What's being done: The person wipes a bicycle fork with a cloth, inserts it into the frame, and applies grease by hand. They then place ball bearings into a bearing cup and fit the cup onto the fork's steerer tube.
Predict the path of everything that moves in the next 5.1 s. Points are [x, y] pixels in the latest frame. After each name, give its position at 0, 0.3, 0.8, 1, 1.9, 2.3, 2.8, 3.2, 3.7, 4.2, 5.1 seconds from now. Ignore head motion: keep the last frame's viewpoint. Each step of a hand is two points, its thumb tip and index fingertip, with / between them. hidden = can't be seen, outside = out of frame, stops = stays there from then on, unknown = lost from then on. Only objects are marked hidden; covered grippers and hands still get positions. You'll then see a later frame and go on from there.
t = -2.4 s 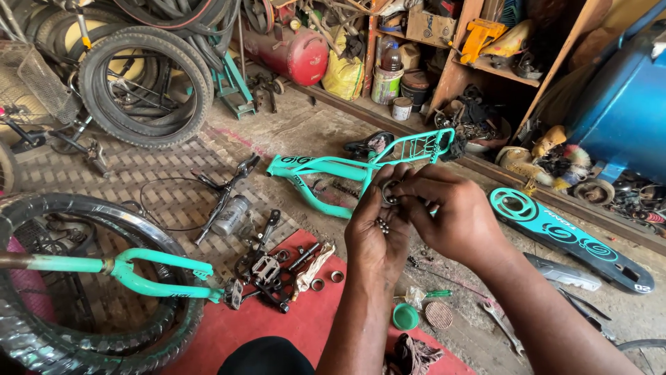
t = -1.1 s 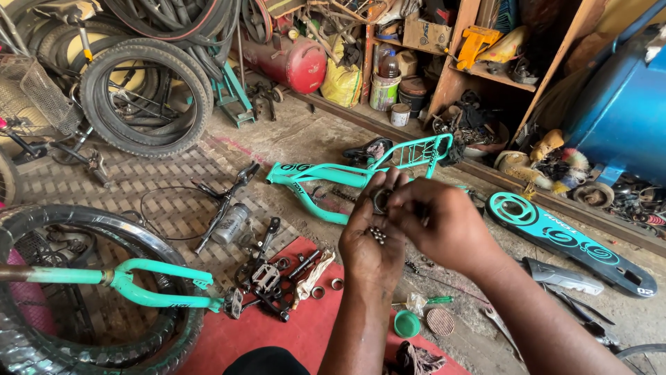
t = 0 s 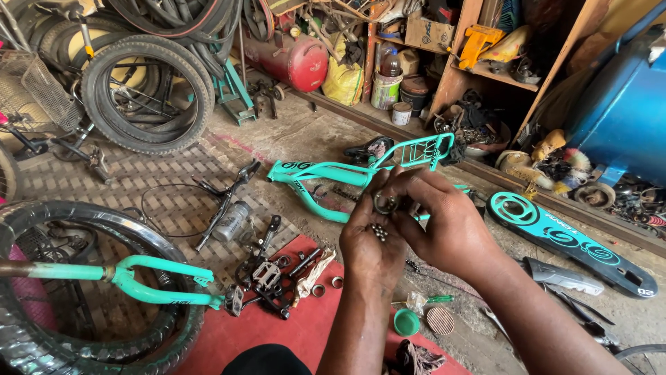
right hand: [393, 220]/[389, 196] [394, 241]/[385, 223] [393, 240]/[389, 225] [390, 232]/[387, 219] [390, 240]/[387, 225] [391, 243]/[384, 229] [402, 215]/[389, 204] [396, 227]/[388, 204] [388, 243]/[388, 229] [391, 231]/[393, 219] [392, 242]/[388, 224]

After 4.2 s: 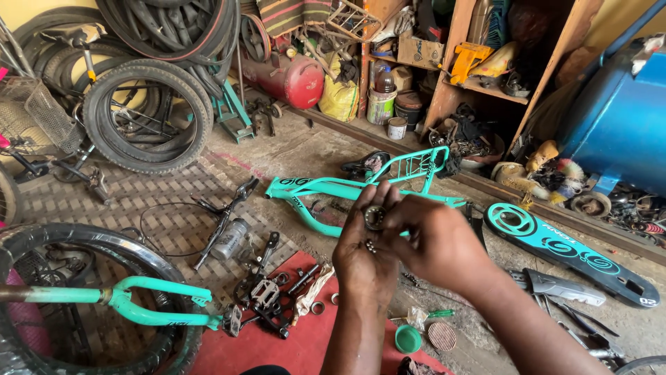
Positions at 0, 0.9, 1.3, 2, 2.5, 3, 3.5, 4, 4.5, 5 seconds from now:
metal bearing cup: [375, 217] [372, 215] [371, 217] [377, 220] [378, 220] [389, 207] [378, 284] [364, 316] stops
metal bearing cup: hidden hidden hidden hidden hidden hidden [350, 339] [352, 344] [377, 221] [375, 232]
bunch of steel ball bearings: [370, 246] [370, 245] [368, 247] [378, 252] [375, 250] [368, 251] [321, 258] [333, 261] [335, 257] [371, 260]
left hand: [353, 210]/[369, 189] [351, 206]/[369, 184] [348, 211]/[367, 187] [359, 213]/[376, 191] [354, 210]/[372, 188] [334, 212]/[365, 193] [286, 230]/[317, 209] [300, 238]/[328, 218] [293, 231]/[328, 207] [357, 217]/[377, 201]
right hand: [387, 242]/[389, 231] [389, 253]/[384, 236] [377, 252]/[379, 239] [384, 231]/[382, 223] [393, 238]/[387, 214] [395, 225]/[403, 182] [373, 284]/[377, 270] [355, 354]/[351, 335] [378, 230]/[382, 217] [390, 239]/[384, 212]

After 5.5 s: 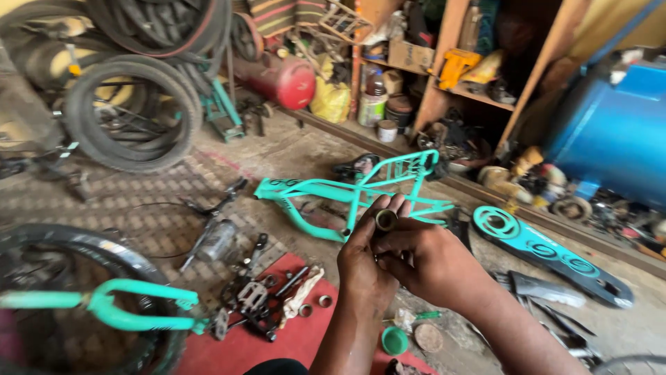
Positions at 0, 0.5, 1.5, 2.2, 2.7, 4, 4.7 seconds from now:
metal bearing cup: [386, 220] [440, 211] [451, 206] [440, 200] [436, 202] [441, 197] [444, 194]
bunch of steel ball bearings: [377, 256] [397, 253] [437, 245] [429, 242] [423, 240] hidden hidden
left hand: [367, 217]/[386, 199] [420, 214]/[437, 198] [434, 211]/[450, 194] [419, 205]/[434, 188] [417, 207]/[430, 189] [421, 209]/[431, 203] [425, 210]/[435, 203]
right hand: [385, 266]/[379, 252] [434, 258]/[431, 245] [463, 225]/[454, 211] [438, 251]/[435, 230] [445, 224]/[447, 215] [442, 218]/[445, 199] [446, 222]/[444, 204]

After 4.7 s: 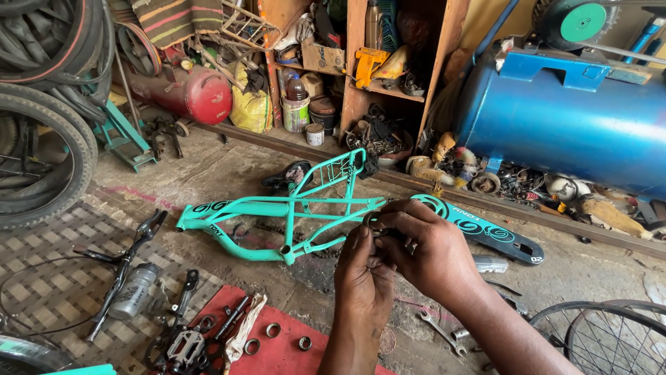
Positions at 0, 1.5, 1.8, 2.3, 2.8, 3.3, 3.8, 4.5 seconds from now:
metal bearing cup: [374, 222] [345, 240] [345, 243] [332, 231] [327, 234] [344, 237] [350, 238] [350, 244]
left hand: [362, 230]/[372, 219] [336, 244]/[350, 233] [327, 243]/[347, 233] [289, 241]/[336, 227] [303, 246]/[335, 220] [326, 242]/[345, 219] [333, 246]/[349, 227] [335, 248]/[349, 226]
right hand: [385, 243]/[380, 223] [361, 266]/[359, 223] [368, 254]/[357, 224] [348, 301]/[342, 278] [354, 291]/[342, 268] [358, 293]/[350, 275] [360, 253]/[362, 244] [363, 269]/[354, 245]

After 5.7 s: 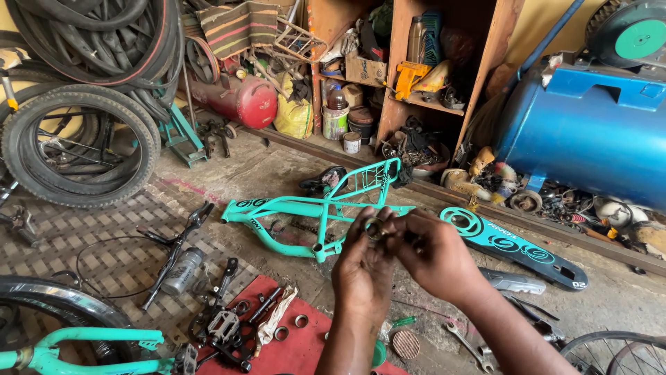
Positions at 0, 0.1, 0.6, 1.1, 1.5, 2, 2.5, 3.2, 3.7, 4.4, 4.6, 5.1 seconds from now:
metal bearing cup: [375, 228] [378, 230] [365, 232] [346, 222] [330, 214] [307, 203] [333, 184] [340, 230] [335, 238] hidden hidden hidden
small clear plastic packet: hidden hidden hidden hidden hidden hidden hidden [379, 333] [382, 327] [351, 246] [350, 247] [385, 284]
left hand: [362, 232]/[369, 208] [364, 232]/[373, 209] [353, 242]/[360, 218] [303, 201]/[313, 180] [275, 199]/[284, 174] [293, 204]/[308, 189] [325, 189]/[329, 174] [334, 221]/[339, 221] [336, 223]/[337, 231] [349, 243]/[341, 245] [348, 246]/[342, 247] [354, 236]/[353, 241]
right hand: [392, 247]/[390, 234] [392, 248]/[387, 232] [400, 222]/[390, 190] unknown

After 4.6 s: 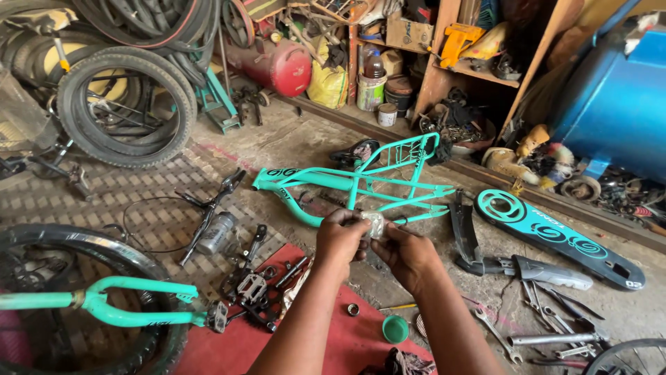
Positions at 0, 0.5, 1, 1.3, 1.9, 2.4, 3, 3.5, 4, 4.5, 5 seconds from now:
metal bearing cup: hidden hidden [371, 214] [352, 203] hidden hidden [366, 193] [369, 193] [377, 197] stops
small clear plastic packet: [371, 223] [405, 264] hidden hidden hidden hidden hidden hidden hidden hidden hidden
left hand: [370, 222]/[363, 222] [376, 212]/[375, 217] [357, 208]/[371, 202] [336, 195]/[349, 191] [338, 203]/[352, 195] [359, 202]/[368, 188] [347, 192]/[358, 171] [355, 194]/[362, 171] [366, 196]/[374, 172] [362, 194]/[368, 171] [347, 187]/[373, 172]
right hand: [392, 226]/[387, 227] [408, 263]/[406, 265] [409, 298]/[409, 298] [418, 263]/[413, 269] [363, 227]/[357, 227] [368, 221]/[362, 217] [371, 235]/[363, 219] [380, 232]/[371, 214] [385, 206]/[382, 195] [395, 217]/[379, 207] [386, 214]/[373, 189]

